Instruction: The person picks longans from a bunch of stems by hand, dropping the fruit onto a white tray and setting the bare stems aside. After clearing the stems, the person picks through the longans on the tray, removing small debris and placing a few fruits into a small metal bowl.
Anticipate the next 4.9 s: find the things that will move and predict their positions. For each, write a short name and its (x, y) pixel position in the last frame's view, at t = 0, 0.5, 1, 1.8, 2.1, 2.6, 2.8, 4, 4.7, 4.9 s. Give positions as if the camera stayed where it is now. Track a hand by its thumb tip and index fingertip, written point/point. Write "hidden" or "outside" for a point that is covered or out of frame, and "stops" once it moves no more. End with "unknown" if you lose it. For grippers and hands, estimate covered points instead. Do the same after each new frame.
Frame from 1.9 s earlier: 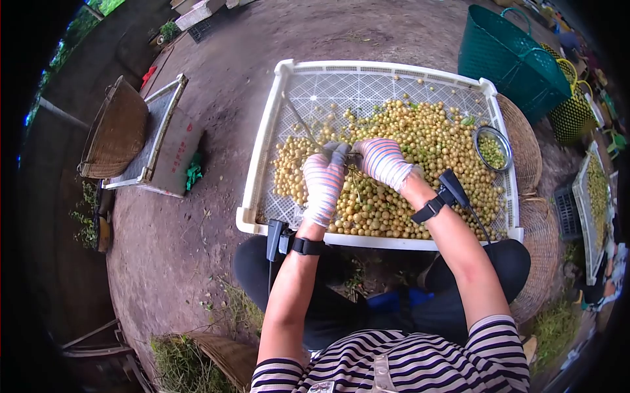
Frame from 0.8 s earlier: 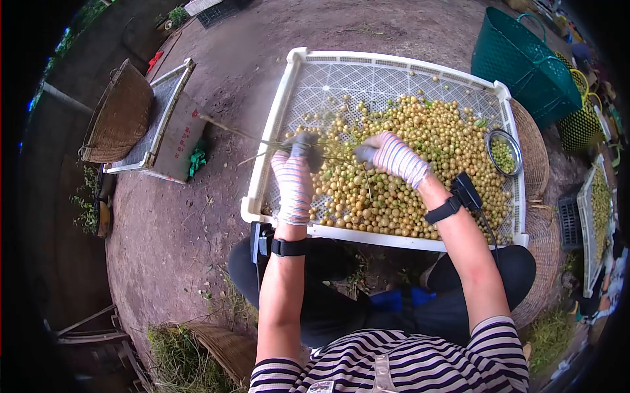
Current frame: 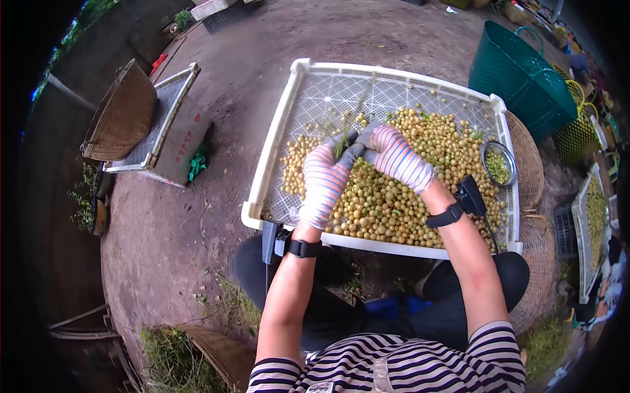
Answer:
bunch of longan stems: (343, 145) (313, 149) (303, 151) (268, 150) (261, 148) (269, 143) (299, 143) (325, 142) (323, 142) (315, 143)
left hand: (358, 144)/(356, 133) (335, 142)/(337, 135) (323, 138)/(326, 132) (290, 133)/(293, 129) (280, 131)/(284, 129) (286, 132)/(293, 134) (315, 131)/(322, 136) (347, 139)/(347, 136) stops
right hand: (357, 154)/(355, 146) (360, 154)/(365, 150) (378, 151)/(381, 147) (349, 160)/(350, 150) (369, 153)/(375, 147) (394, 143)/(402, 140) (394, 147)/(401, 149) (343, 168)/(338, 160) (352, 166)/(350, 160) (356, 164)/(359, 155)

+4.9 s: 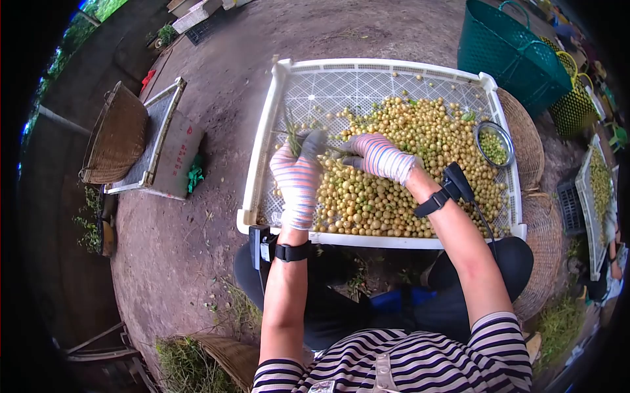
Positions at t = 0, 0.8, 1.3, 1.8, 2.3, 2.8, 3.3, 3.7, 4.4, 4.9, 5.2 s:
bunch of longan stems: (295, 145) (280, 150) (314, 152) (303, 148) (287, 150) (313, 151) (307, 149) (297, 152) (297, 154) (278, 161) (272, 162)
left hand: (321, 136)/(323, 133) (302, 136)/(302, 134) (331, 144)/(335, 142) (320, 140)/(321, 139) (305, 138)/(306, 143) (331, 147)/(333, 147) (327, 144)/(328, 142) (317, 140)/(314, 141) (316, 141)/(318, 146) (297, 148)/(298, 150) (289, 149)/(291, 148)
right hand: (341, 161)/(344, 151) (337, 152)/(339, 144) (342, 159)/(344, 155) (346, 157)/(350, 151) (365, 152)/(356, 143) (351, 159)/(346, 149) (350, 158)/(340, 151) (347, 156)/(356, 152) (338, 163)/(331, 147) (337, 157)/(347, 155) (345, 157)/(344, 154)

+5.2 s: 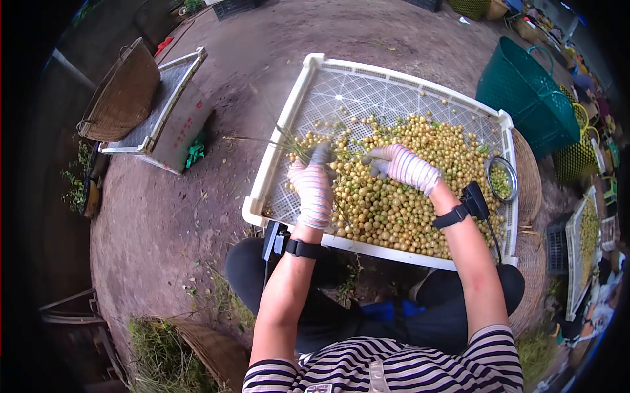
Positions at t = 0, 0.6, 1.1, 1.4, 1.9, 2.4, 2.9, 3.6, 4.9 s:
bunch of longan stems: (302, 154) (292, 157) (311, 153) (324, 152) (374, 163) (339, 148) (335, 155) (331, 156) (283, 151)
left hand: (324, 145)/(324, 144) (315, 145)/(317, 147) (336, 146)/(337, 161) (345, 148)/(351, 153) (376, 173)/(376, 150) (359, 152)/(364, 149) (356, 153)/(360, 149) (353, 153)/(357, 148) (309, 138)/(311, 132)
right hand: (373, 165)/(370, 162) (357, 182)/(365, 180) (399, 143)/(400, 140) (396, 103)/(397, 113) (380, 166)/(374, 158) (359, 177)/(355, 166) (371, 170)/(378, 164) (364, 163)/(365, 158) (359, 168)/(352, 144)

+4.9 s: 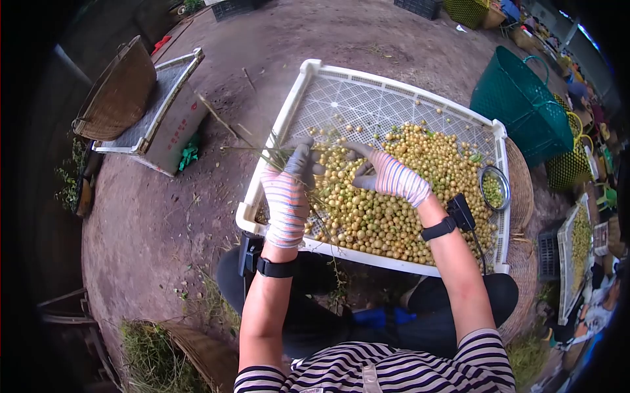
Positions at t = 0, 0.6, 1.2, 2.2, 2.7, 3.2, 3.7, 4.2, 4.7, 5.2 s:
bunch of longan stems: (280, 160) (158, 174) hidden hidden hidden hidden hidden hidden hidden hidden
left hand: (305, 148)/(308, 141) (182, 159)/(189, 148) (240, 282)/(228, 267) (194, 219)/(186, 204) (360, 188)/(356, 182) (329, 191)/(324, 180) (338, 196)/(332, 175) (314, 185)/(308, 172) (314, 191)/(311, 187) (319, 185)/(316, 171)
right hand: (354, 177)/(347, 154) (373, 186)/(369, 167) (370, 156)/(362, 142) (359, 179)/(361, 174) (352, 180)/(356, 186) (347, 157)/(352, 157) (346, 177)/(350, 175) (342, 197)/(343, 195) (314, 165)/(313, 161) (347, 248)/(340, 240)

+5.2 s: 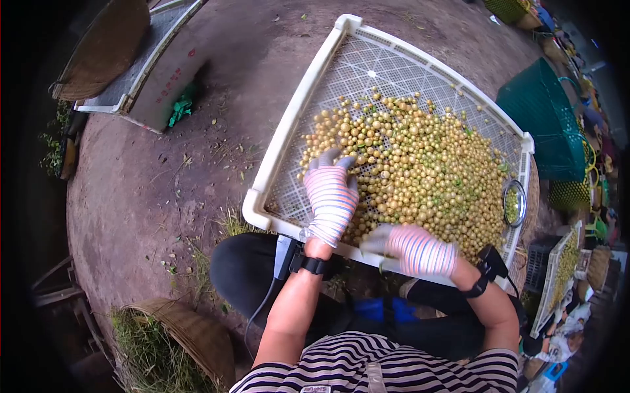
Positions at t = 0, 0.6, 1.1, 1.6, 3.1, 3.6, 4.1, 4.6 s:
left hand: (352, 179)/(352, 162) (385, 192)/(380, 187) (401, 188)/(398, 172) (364, 184)/(368, 162) (378, 185)/(373, 166) (369, 178)/(362, 151) (412, 207)/(418, 179) (412, 179)/(399, 157)
right hand: (381, 264)/(373, 253) (402, 174)/(399, 170) (402, 183)/(403, 186) (395, 253)/(395, 240) (376, 120)/(381, 115) (389, 223)/(389, 219) (410, 127)/(417, 120) (412, 157)/(412, 159)

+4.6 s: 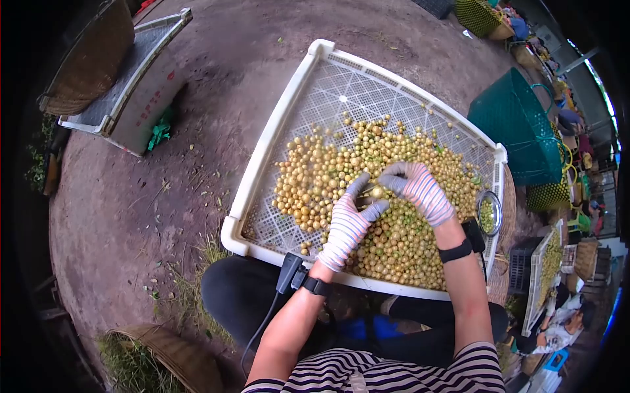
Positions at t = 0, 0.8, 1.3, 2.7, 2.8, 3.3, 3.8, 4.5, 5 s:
round yellow longan: (377, 193) (355, 200) hidden hidden hidden hidden hidden hidden hidden
left hand: (382, 201)/(369, 180) (362, 202)/(358, 188) (352, 208)/(346, 184) (358, 210)/(360, 192) (384, 227)/(389, 202) (362, 208)/(358, 184) (390, 217)/(392, 188) (363, 210)/(363, 198) (398, 214)/(393, 193)
right hand: (382, 180)/(382, 182) (391, 185)/(391, 191) (384, 167)/(384, 165) (383, 307)/(376, 300) (392, 299)/(384, 295) (417, 160)/(418, 158) (433, 187)/(439, 183) (400, 181)/(404, 176) (392, 203)/(393, 212)

